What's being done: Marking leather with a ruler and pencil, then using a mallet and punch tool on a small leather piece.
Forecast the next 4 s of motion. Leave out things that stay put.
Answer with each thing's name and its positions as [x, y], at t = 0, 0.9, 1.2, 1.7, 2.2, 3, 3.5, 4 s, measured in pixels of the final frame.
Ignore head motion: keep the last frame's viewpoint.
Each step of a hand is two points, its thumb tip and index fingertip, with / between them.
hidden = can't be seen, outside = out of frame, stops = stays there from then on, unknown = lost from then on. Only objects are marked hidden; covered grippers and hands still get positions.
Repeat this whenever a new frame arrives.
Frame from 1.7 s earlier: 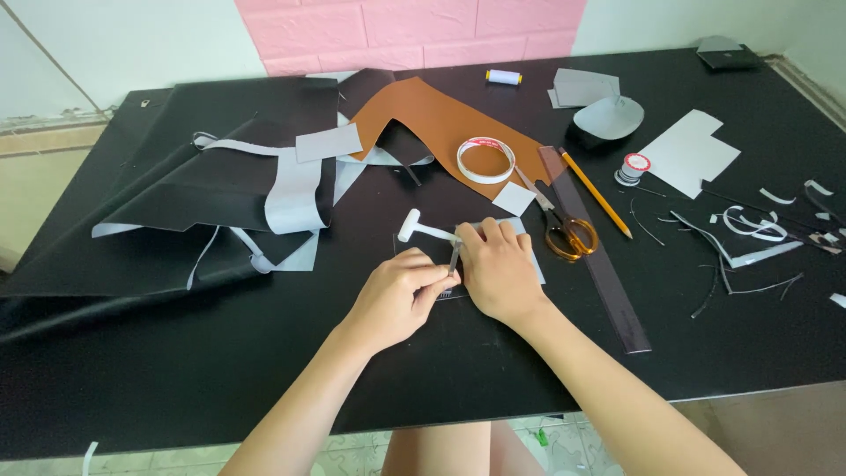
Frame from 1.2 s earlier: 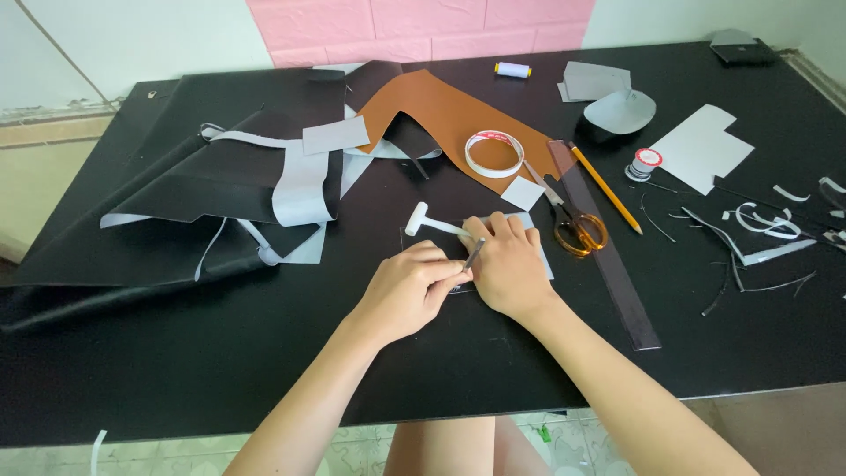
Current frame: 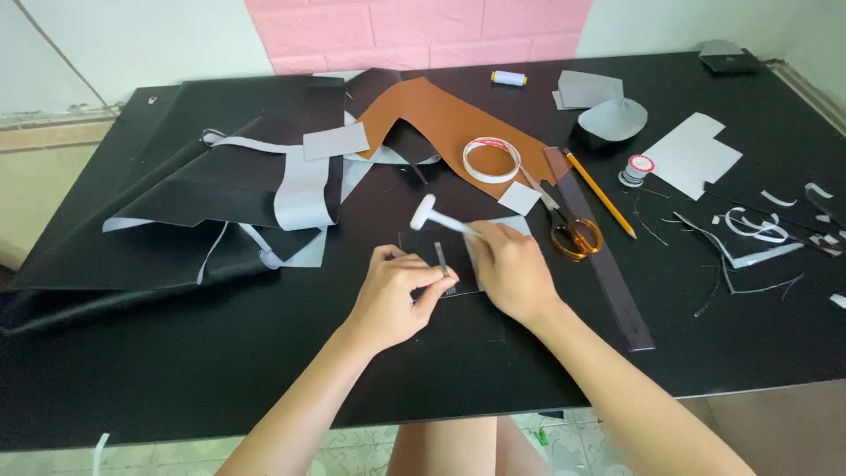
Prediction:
white mallet: [448, 222] [491, 244] [492, 218] [497, 212] [484, 234] [439, 242] stops
right hand: [471, 238]/[469, 233] [544, 264]/[535, 243] [547, 246]/[532, 229] [553, 241]/[537, 217] [536, 254]/[516, 235] [459, 253]/[466, 245] stops

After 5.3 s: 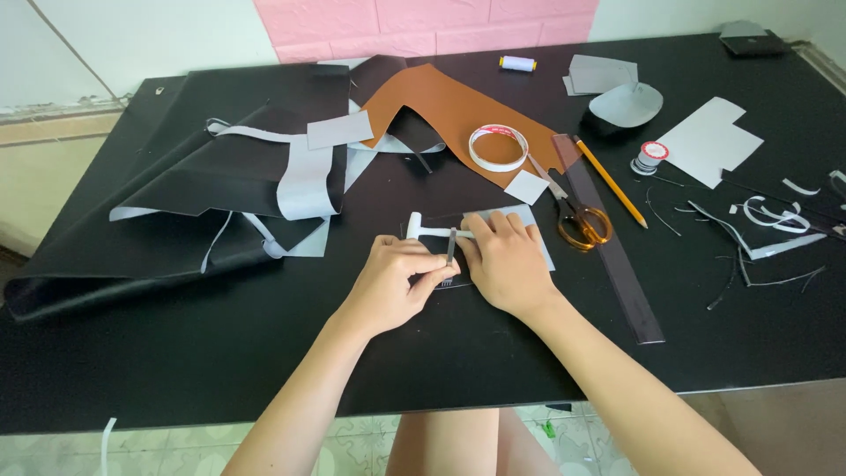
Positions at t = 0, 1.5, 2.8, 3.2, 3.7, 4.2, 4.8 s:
white mallet: [440, 231] [488, 208] [470, 236] [456, 209] [438, 228] stops
metal pronged leather punch: [449, 258] [449, 257] [435, 259] [435, 258] [429, 258] [432, 251] [442, 252]
left hand: [449, 270]/[454, 274] [451, 272]/[456, 269] [442, 274]/[448, 268] [442, 275]/[451, 269] [435, 263]/[445, 263] [439, 260]/[449, 251] [449, 261]/[456, 255]
right hand: [464, 242]/[466, 234] [540, 238]/[517, 231] [525, 244]/[510, 242] [481, 232]/[485, 225] [458, 238]/[469, 233] stops

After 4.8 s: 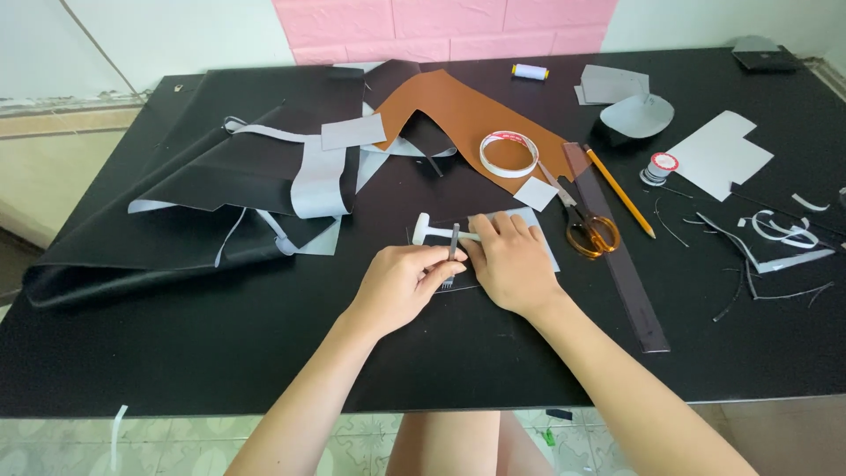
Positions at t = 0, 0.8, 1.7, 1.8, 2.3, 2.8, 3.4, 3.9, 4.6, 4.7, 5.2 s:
white mallet: [446, 233] [446, 232] [483, 208] [480, 210] [481, 222] [481, 217] [486, 217] [488, 206] [476, 236] [487, 208] [442, 229]
left hand: [458, 264]/[465, 259] [456, 264]/[462, 267] [453, 267]/[457, 267] [454, 268]/[458, 268] [457, 269]/[461, 270] [455, 274]/[462, 275] [456, 269]/[452, 284] stops
right hand: [467, 243]/[474, 235] [467, 242]/[474, 234] [496, 239]/[494, 223] [513, 239]/[503, 229] [529, 240]/[517, 236] [535, 245]/[542, 252] [535, 231]/[522, 237] [527, 224]/[512, 237] [522, 249]/[517, 256] [530, 234]/[521, 240] [477, 258]/[487, 258]

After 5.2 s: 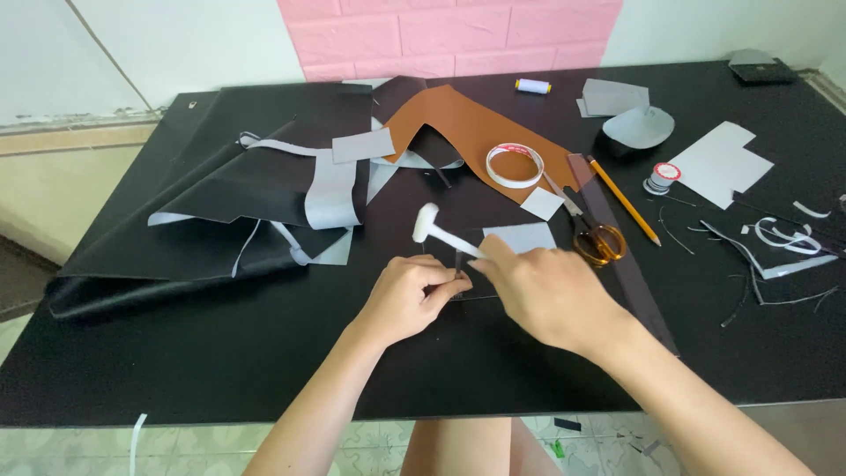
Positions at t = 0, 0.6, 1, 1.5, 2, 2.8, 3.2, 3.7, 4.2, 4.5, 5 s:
white mallet: [452, 239] [490, 213] [472, 230] stops
left hand: [462, 282]/[464, 292] [466, 281]/[472, 280] [469, 286]/[474, 277] [462, 278]/[465, 273] [465, 282]/[467, 280] stops
right hand: [487, 267]/[496, 267] [508, 240]/[517, 245] [490, 249]/[502, 252] [487, 248]/[502, 257] [489, 251]/[500, 254] stops

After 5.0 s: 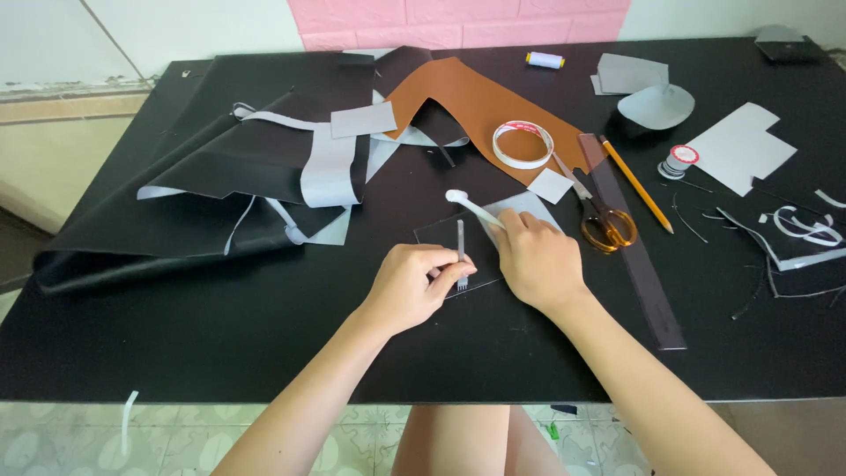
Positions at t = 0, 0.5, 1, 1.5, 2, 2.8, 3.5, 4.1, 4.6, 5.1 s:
white mallet: [478, 210] [522, 190] [509, 226] [517, 206] [547, 202] [521, 201] [465, 207] stops
metal pronged leather punch: [461, 255] [465, 259] [468, 263] [464, 261] [470, 257] [463, 266] [431, 247] [455, 262] stops
left hand: [471, 265]/[475, 267] [472, 268]/[473, 275] [477, 274]/[475, 274] [477, 273]/[472, 272] [479, 274]/[475, 268] [473, 273]/[471, 284] [447, 249]/[454, 256] [464, 269]/[468, 274] stops
right hand: [496, 232]/[505, 231] [555, 216]/[540, 226] [554, 260]/[566, 265] [562, 244]/[569, 253] [588, 246]/[580, 254] [537, 233]/[542, 236] [477, 226]/[493, 238] stops

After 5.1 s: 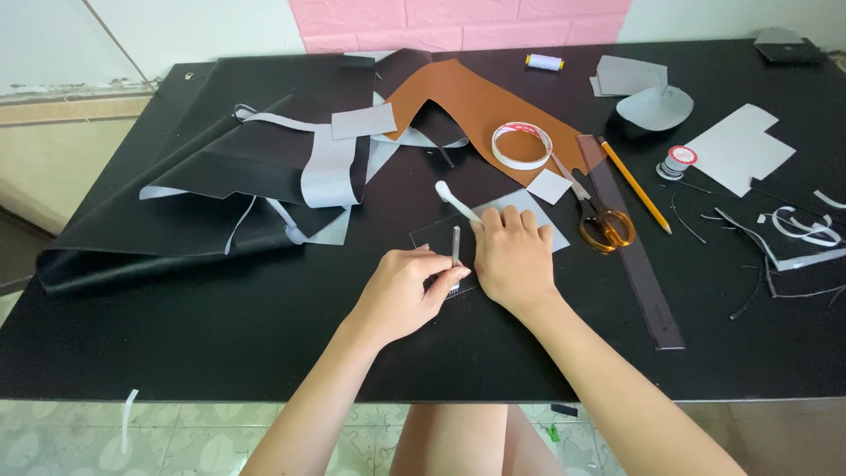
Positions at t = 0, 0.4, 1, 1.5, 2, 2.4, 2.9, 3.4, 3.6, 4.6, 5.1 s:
white mallet: [461, 206] [460, 206] [461, 207] [497, 196] [493, 248] [535, 173] [509, 199] [502, 250] [515, 196] [457, 212] [455, 214]
metal pronged leather punch: [455, 259] [455, 258] [457, 259] [453, 264] [455, 266] [454, 266] [456, 266] [455, 266] [455, 265] [435, 256] [431, 246]
left hand: [465, 271]/[464, 274] [465, 271]/[464, 273] [464, 274]/[461, 273] [462, 277]/[462, 275] [462, 280]/[464, 277] [462, 281]/[463, 278] [465, 282]/[464, 280] [465, 281]/[461, 283] [465, 279]/[463, 280] [447, 267]/[450, 275] [445, 252]/[450, 263]
right hand: [474, 224]/[489, 236] [474, 224]/[489, 236] [474, 224]/[487, 236] [516, 221]/[507, 226] [535, 274]/[537, 270] [572, 221]/[560, 217] [563, 234]/[563, 231] [536, 265]/[565, 270] [560, 231]/[554, 212] [473, 228]/[484, 234] [473, 230]/[482, 236]

